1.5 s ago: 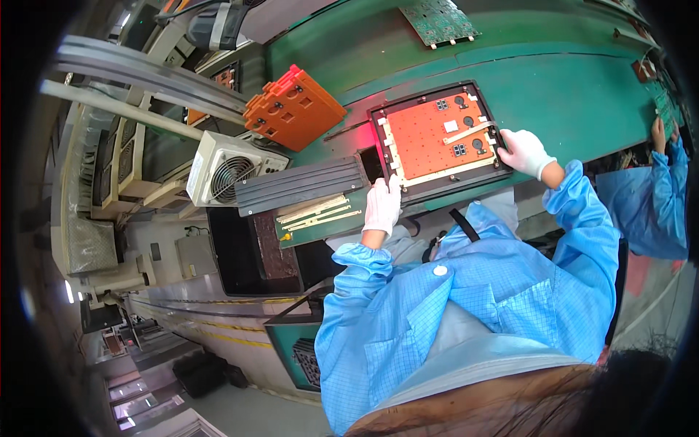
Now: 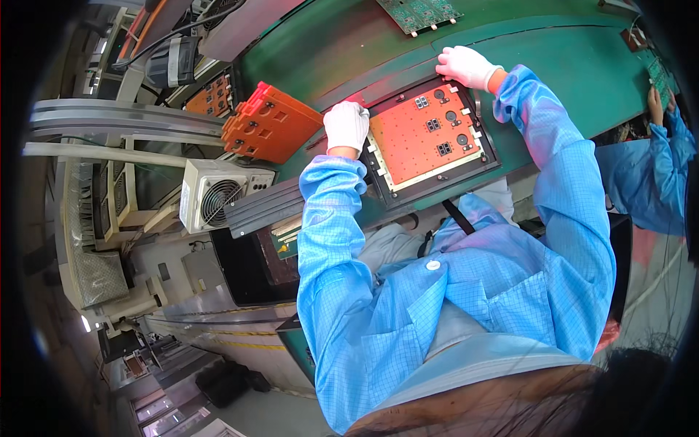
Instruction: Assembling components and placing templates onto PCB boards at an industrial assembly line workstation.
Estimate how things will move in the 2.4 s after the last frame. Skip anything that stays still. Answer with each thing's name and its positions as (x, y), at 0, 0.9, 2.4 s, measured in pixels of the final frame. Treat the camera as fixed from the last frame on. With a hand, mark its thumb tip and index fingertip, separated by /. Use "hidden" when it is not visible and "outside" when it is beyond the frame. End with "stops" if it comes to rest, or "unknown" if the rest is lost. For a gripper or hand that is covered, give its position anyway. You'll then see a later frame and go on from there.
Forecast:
orange perforated template plate: (424, 134) (420, 135) (258, 136)
left hand: (364, 111)/(360, 113) (382, 180)/(382, 156) (394, 155)/(386, 149)
right hand: (449, 79)/(443, 70) (475, 121)/(459, 90) (270, 113)/(249, 111)

